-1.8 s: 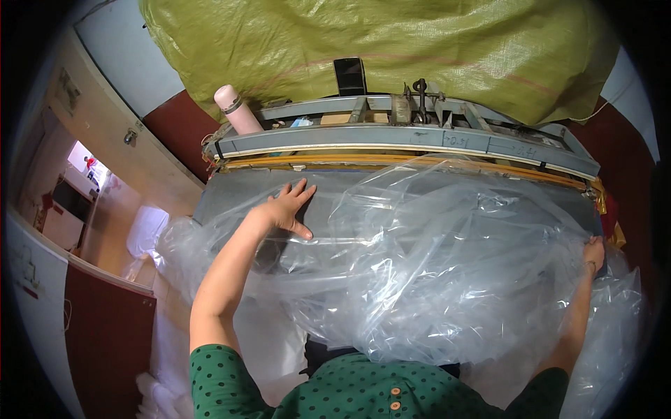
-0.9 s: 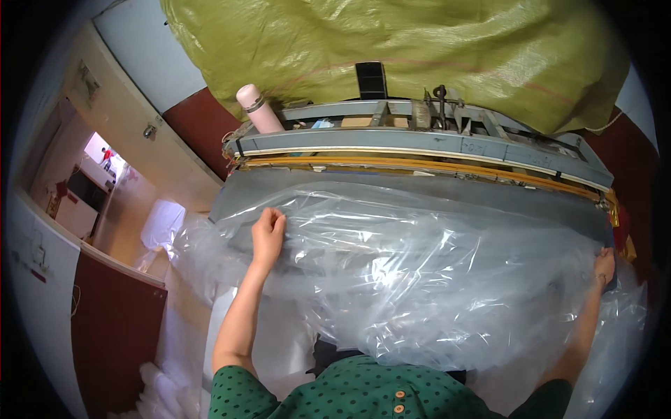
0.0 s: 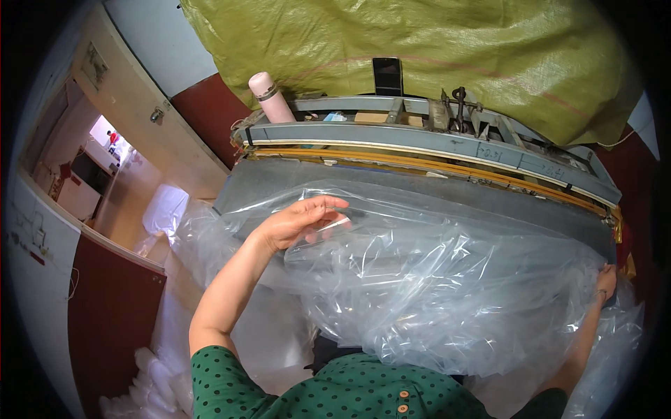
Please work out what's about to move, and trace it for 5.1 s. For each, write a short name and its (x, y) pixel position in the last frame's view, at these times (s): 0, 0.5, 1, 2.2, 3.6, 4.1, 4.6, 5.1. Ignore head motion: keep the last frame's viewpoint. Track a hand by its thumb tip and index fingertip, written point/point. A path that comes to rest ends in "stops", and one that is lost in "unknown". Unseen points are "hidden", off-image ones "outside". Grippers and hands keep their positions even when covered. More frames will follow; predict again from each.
large clear plastic sheet: (430, 281) (431, 281) (429, 280) (429, 277) (438, 255) (438, 253) (429, 264) (414, 286)
left hand: (326, 208)/(344, 206) (300, 202)/(293, 161) (308, 191)/(310, 192) (309, 180)/(303, 179) (278, 150)/(277, 157) (260, 159)/(262, 159) (279, 168)/(280, 174) (295, 196)/(296, 198)
right hand: (608, 263)/(609, 268) (608, 264)/(608, 269) (609, 264)/(610, 268) (607, 264)/(608, 268) (594, 208)/(593, 215) (596, 214)/(596, 215) (614, 262)/(615, 262) (611, 218)/(612, 211)

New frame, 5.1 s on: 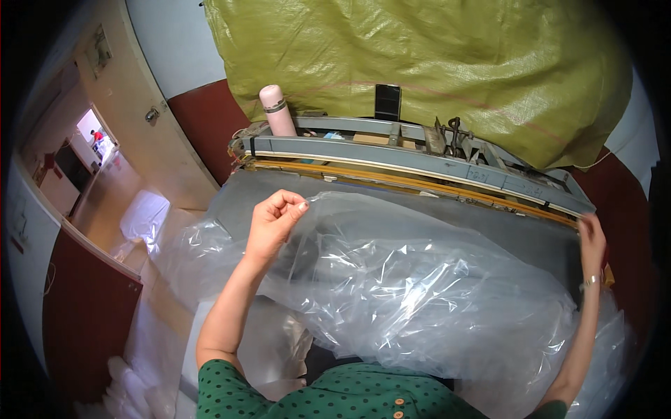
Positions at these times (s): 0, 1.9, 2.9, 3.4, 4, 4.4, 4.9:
large clear plastic sheet: (414, 288) (266, 304) (372, 295) (435, 302) (442, 312) (454, 317) (466, 324)
left hand: (304, 205)/(303, 208) (153, 395)/(151, 394) (237, 221)/(223, 205) (244, 195)/(240, 192) (415, 319)/(418, 298) (408, 371)/(404, 363) (364, 355)/(362, 355)
right hand: (583, 223)/(583, 217) (464, 217)/(467, 225) (594, 288)/(594, 291) (582, 261)/(582, 267) (583, 258)/(581, 264) stops

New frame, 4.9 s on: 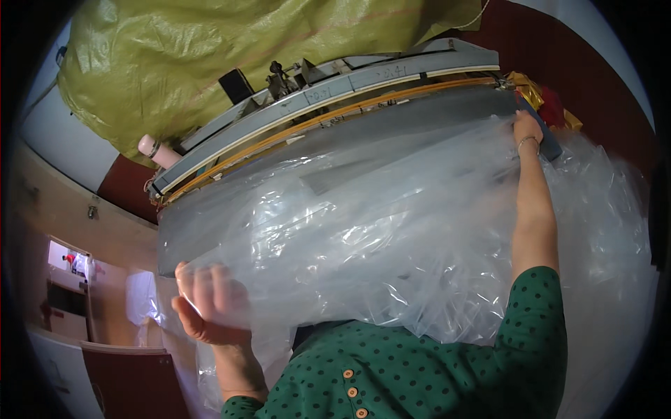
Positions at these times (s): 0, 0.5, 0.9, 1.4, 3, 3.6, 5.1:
large clear plastic sheet: (372, 241) (343, 246) (332, 249) (323, 228) (345, 226) (340, 209) (294, 242)
left hand: (186, 301)/(200, 304) (150, 279)/(159, 271) (179, 300)/(187, 297) (161, 214)/(153, 197) (189, 183)/(192, 186) (190, 189)/(191, 194) (190, 265)/(181, 254)
right hand: (519, 112)/(520, 114) (520, 114)/(521, 115) (519, 112)/(521, 115) (530, 119)/(530, 122) (536, 100)/(533, 101) (485, 80)/(488, 85) (370, 132)/(374, 133)

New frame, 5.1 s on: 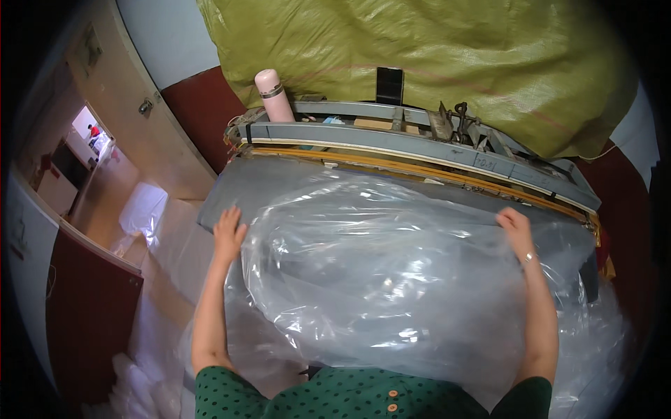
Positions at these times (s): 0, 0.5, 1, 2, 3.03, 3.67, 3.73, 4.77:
large clear plastic sheet: (388, 278) (422, 282) (404, 289) (442, 295) (440, 267) (424, 277) (419, 272) (418, 264)
left hand: (244, 230)/(238, 213) (327, 320)/(332, 319) (226, 239)/(221, 235) (347, 198)/(343, 198) (307, 129)/(310, 128) (301, 158)/(298, 161) (300, 159)/(299, 164) (295, 169)/(288, 162)
right hand: (498, 218)/(500, 220) (547, 248)/(549, 253) (556, 246)/(557, 251) (569, 302)/(569, 309) (584, 226)/(579, 223) (553, 218)/(553, 221) (550, 215)/(549, 218) (546, 207)/(546, 211)

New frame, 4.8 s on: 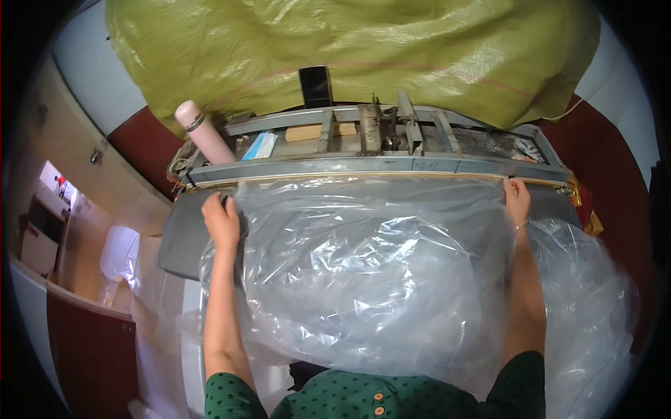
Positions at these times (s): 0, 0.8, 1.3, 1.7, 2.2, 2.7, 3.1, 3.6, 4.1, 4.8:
large clear plastic sheet: (372, 274) (382, 318) (337, 325) (370, 286) (382, 278) (376, 286) (401, 293) (407, 313) (401, 306) (396, 304)
left hand: (230, 202)/(223, 196) (290, 241)/(296, 244) (303, 265)/(308, 252) (254, 288)/(238, 272) (189, 235)/(185, 229) (196, 285)/(187, 270) (383, 369)/(386, 358) (201, 338)/(221, 329) (200, 321)/(203, 316) (255, 359)/(256, 353)
right hand: (509, 181)/(510, 185) (542, 255)/(548, 262) (306, 212)/(309, 213) (565, 184)/(567, 185) (571, 227)/(573, 229) stops

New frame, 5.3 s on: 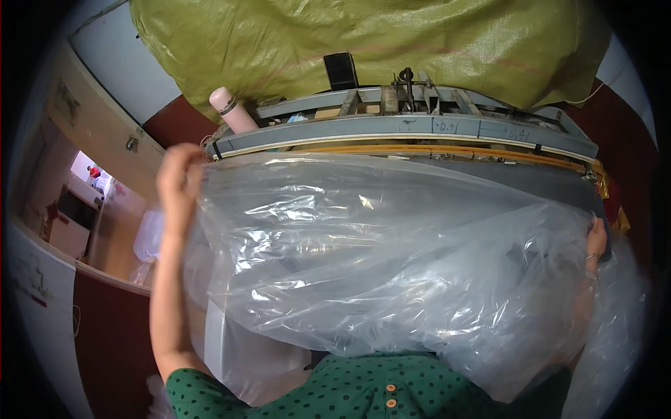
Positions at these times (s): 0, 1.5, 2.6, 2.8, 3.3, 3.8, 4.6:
large clear plastic sheet: (398, 262) (443, 270) (421, 239) (425, 240) (404, 245) (366, 265) (385, 268)
left hand: (202, 166)/(200, 148) (288, 178)/(287, 178) (247, 164)/(245, 169) (243, 166)/(242, 167) (253, 173)/(249, 174) (214, 208)/(210, 212) (238, 274)/(241, 268)
right hand: (597, 218)/(595, 220) (610, 202)/(608, 207) (554, 162)/(557, 165) (560, 167)/(562, 165) (563, 131)/(565, 130) (366, 171)/(373, 169) (528, 233)/(536, 239)

